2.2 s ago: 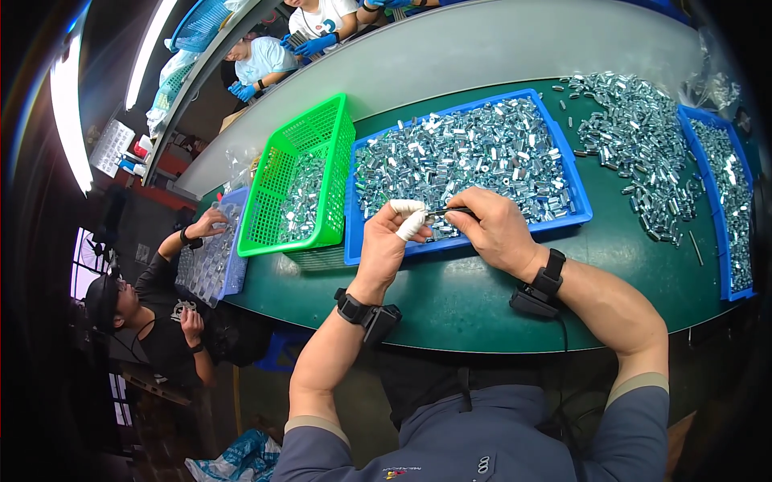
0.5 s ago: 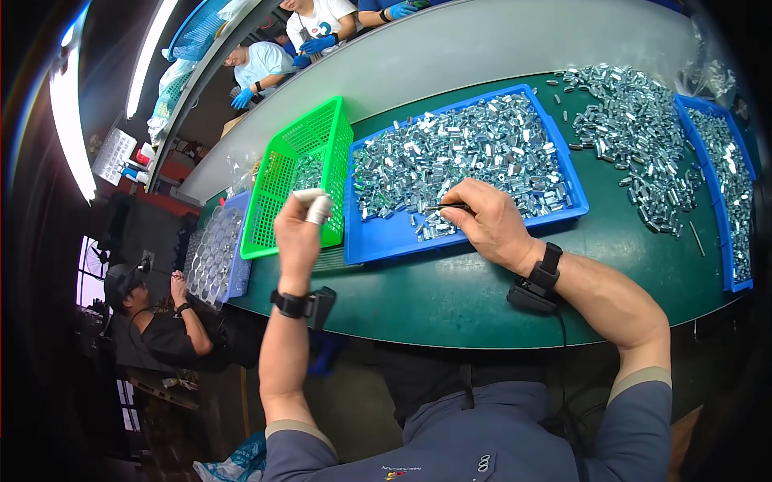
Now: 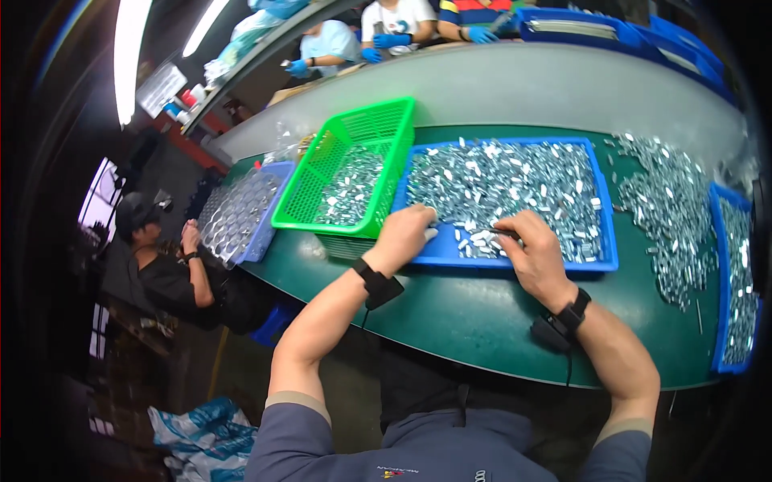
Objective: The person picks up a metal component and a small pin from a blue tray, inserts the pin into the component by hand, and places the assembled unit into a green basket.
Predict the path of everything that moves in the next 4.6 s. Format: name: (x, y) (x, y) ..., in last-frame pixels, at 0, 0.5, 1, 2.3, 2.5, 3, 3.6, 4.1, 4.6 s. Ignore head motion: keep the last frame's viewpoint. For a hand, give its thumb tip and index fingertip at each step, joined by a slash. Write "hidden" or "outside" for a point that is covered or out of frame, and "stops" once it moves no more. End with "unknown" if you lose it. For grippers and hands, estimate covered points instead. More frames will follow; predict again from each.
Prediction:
thin dark metal pin tool: (502, 233) (483, 231) (487, 237) (505, 249) (502, 249) (501, 242) (505, 239) (494, 240) (491, 237)
small silver metal component: hidden (448, 229) (475, 240) (494, 246) (494, 249) (492, 243) hidden hidden hidden
left hand: (432, 229)/(432, 219) (446, 236)/(442, 226) (471, 246)/(469, 234) (489, 254)/(487, 243) (489, 253)/(487, 242) (485, 250)/(486, 241) (377, 200)/(377, 189) (418, 231)/(419, 228) (463, 236)/(465, 228)
right hand: (502, 237)/(501, 226) (500, 238)/(496, 230) (499, 238)/(494, 232) (509, 248)/(512, 249) (504, 250)/(508, 250) (505, 248)/(507, 242) (502, 245)/(505, 236) (494, 246)/(497, 238) (495, 243)/(493, 233)

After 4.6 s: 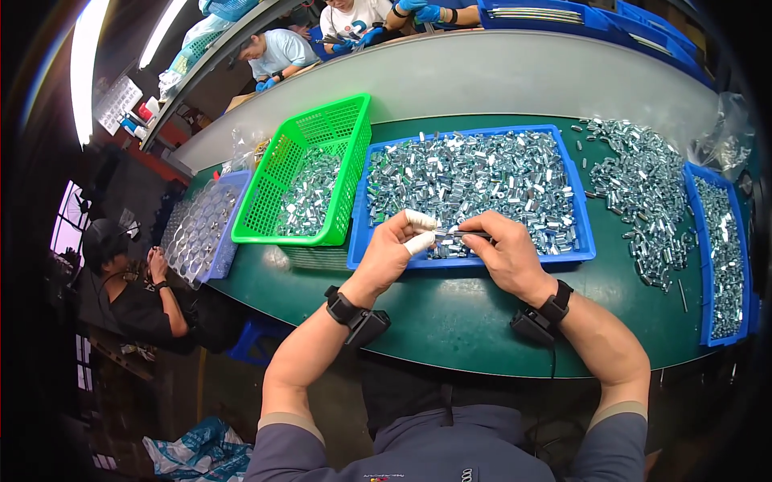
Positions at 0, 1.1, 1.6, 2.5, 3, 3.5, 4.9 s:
left hand: (432, 235)/(433, 226) (440, 247)/(441, 240) (439, 246)/(442, 240) (289, 185)/(286, 181) (419, 241)/(413, 232) (432, 247)/(428, 237) (443, 250)/(441, 240)
right hand: (466, 240)/(464, 230) (461, 243)/(467, 241) (459, 248)/(465, 246) (467, 232)/(470, 226) (467, 233)/(465, 220) (462, 239)/(459, 232) (461, 245)/(465, 243)

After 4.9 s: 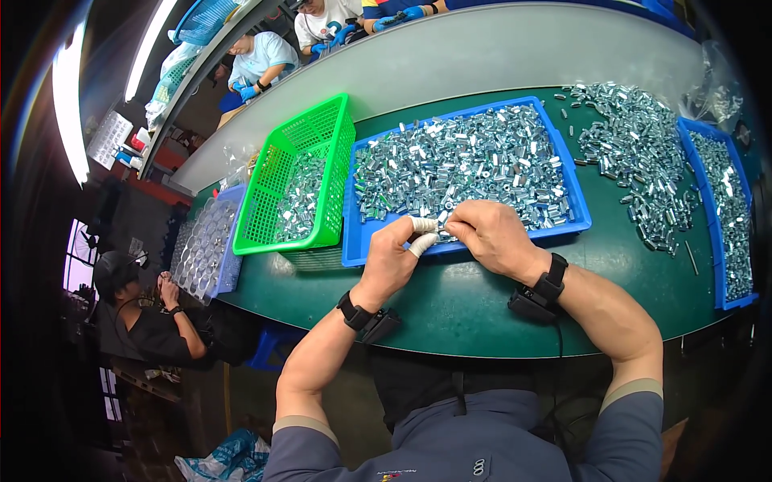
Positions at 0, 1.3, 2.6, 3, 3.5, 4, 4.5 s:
left hand: (436, 237)/(432, 227) (398, 224)/(398, 212) (431, 240)/(426, 229) (434, 240)/(430, 228) (433, 242)/(428, 230) (426, 239)/(426, 229) (300, 207)/(295, 197)

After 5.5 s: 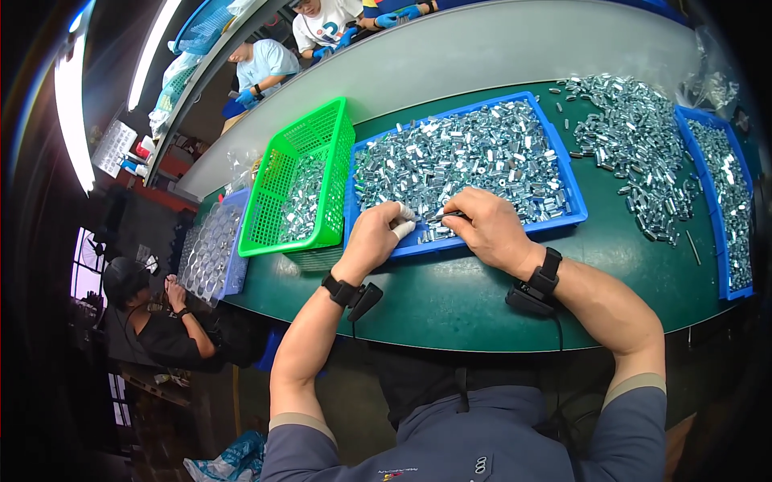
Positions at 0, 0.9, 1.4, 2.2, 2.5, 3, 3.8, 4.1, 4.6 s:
left hand: (414, 228)/(411, 219) (430, 231)/(427, 222) (434, 234)/(429, 226) (435, 234)/(431, 225) (432, 230)/(430, 221) (337, 205)/(332, 198) (412, 230)/(405, 220) (408, 232)/(407, 221) (415, 230)/(412, 220)

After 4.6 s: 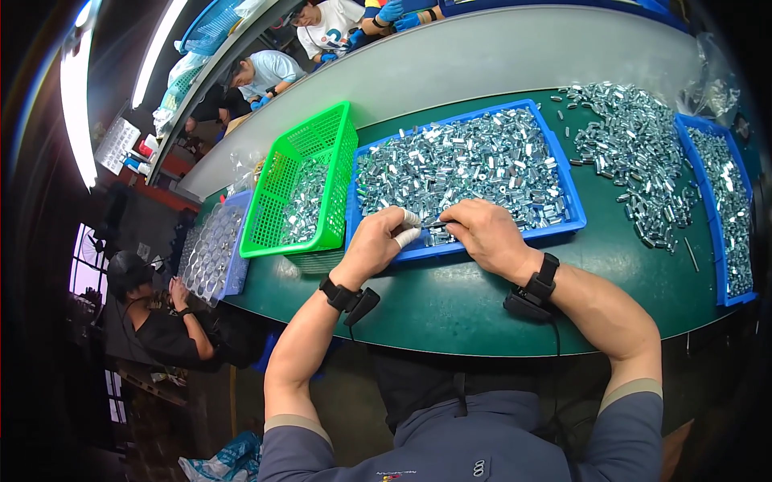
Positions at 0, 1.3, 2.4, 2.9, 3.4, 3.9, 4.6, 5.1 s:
thin dark metal pin tool: (437, 224) (444, 226) (452, 223) (466, 206) (460, 211) (451, 213) (443, 222) (452, 224)
small silver metal component: (421, 227) (438, 229) (444, 224) hidden hidden hidden hidden hidden
left hand: (415, 235)/(413, 225) (434, 238)/(431, 229) (443, 230)/(439, 223) (325, 201)/(320, 193) (430, 245)/(422, 231) (424, 238)/(415, 224) (429, 234)/(427, 223) (431, 237)/(431, 226)
right hand: (448, 228)/(446, 221) (446, 227)/(453, 228) (458, 222)/(459, 221) (461, 209)/(462, 205) (457, 216)/(459, 211) (458, 217)/(451, 206) (453, 223)/(449, 215) (449, 225)/(457, 225)

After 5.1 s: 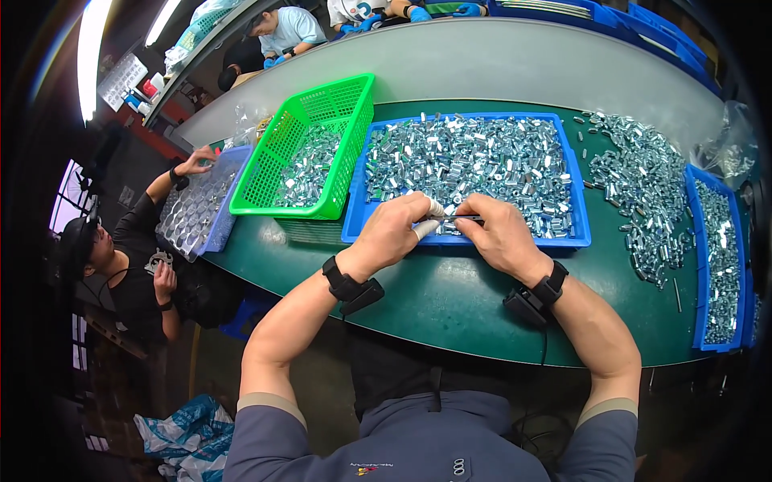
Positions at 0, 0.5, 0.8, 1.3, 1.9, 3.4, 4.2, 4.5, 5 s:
thin dark metal pin tool: (460, 217) (454, 220) (453, 217) (451, 220) (470, 205) (472, 211) (477, 205) (471, 205) (454, 202)
left hand: (435, 226)/(438, 214) (438, 229)/(440, 219) (439, 229)/(442, 216) (438, 231)/(439, 220) (347, 175)/(344, 157) (414, 227)/(411, 206) (409, 224)/(401, 209) (423, 223)/(421, 210) (426, 220)/(433, 201)
right hand: (457, 217)/(464, 219) (457, 217)/(465, 220) (458, 217)/(466, 221) (456, 223)/(462, 222) (464, 208)/(467, 202) (463, 214)/(466, 208) (471, 208)/(473, 203) (473, 209)/(471, 202) (468, 201)/(462, 198)

